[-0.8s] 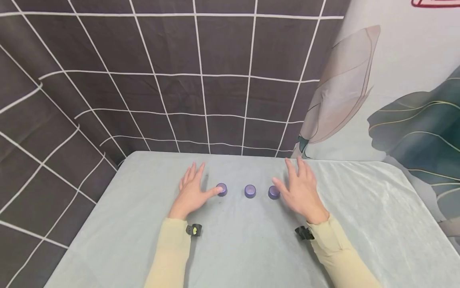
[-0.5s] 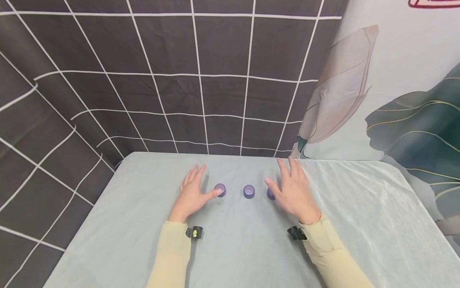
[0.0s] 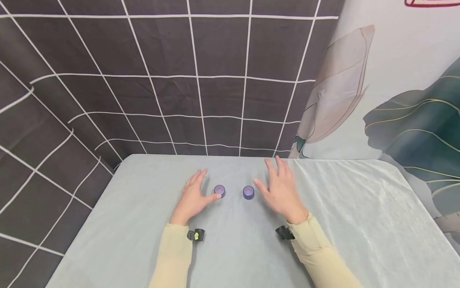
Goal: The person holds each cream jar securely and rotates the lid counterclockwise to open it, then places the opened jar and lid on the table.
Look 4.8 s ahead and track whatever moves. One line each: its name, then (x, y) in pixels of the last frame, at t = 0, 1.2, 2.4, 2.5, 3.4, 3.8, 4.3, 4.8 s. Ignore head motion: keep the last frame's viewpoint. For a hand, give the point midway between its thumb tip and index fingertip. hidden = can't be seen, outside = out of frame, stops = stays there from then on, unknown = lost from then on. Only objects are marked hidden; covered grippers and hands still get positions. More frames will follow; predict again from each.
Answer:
left hand: (215, 182) (220, 186) (223, 190) (223, 191) (222, 193) (221, 192) (222, 190) (223, 187)
right hand: (265, 170) (236, 173) (224, 185) (223, 185) (222, 187) (222, 187) (222, 186) (224, 182)

